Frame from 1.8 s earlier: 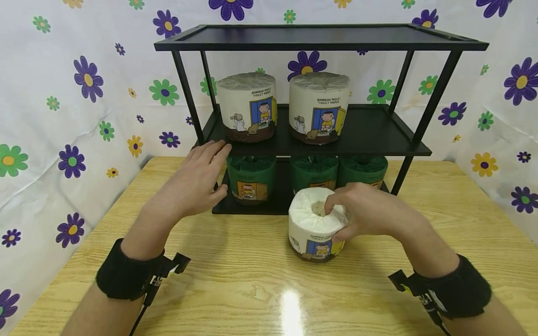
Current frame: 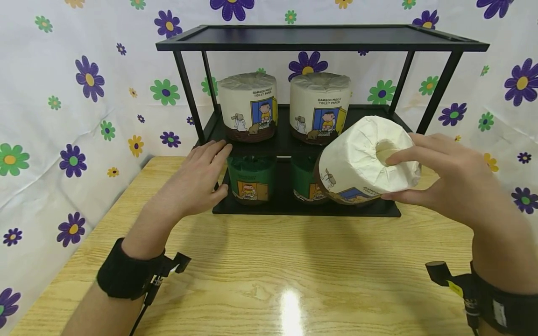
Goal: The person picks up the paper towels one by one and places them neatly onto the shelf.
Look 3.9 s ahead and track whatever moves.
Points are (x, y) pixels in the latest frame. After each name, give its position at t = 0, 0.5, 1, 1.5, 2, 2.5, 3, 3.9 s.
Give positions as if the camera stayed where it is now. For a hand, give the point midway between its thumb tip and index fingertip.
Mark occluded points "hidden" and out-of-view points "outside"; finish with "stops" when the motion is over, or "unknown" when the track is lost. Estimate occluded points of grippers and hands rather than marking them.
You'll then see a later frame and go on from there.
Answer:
white wrapped toilet paper roll: (368, 161) (403, 131) (412, 125) (407, 126) (403, 124) (398, 120) (398, 119) (383, 110)
right hand: (373, 181) (404, 156) (408, 148) (401, 140) (407, 129) (398, 141) (383, 151) (376, 148)

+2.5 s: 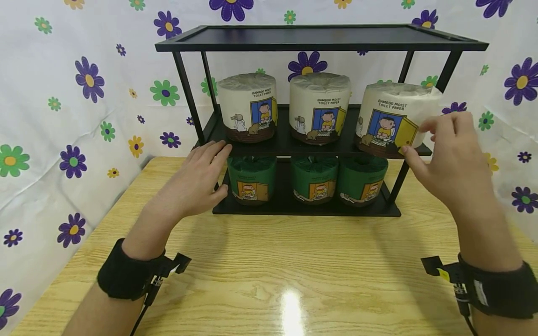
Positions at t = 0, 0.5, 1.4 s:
white wrapped toilet paper roll: (398, 119) (398, 119) (383, 110)
right hand: (398, 141) (383, 151) (375, 148)

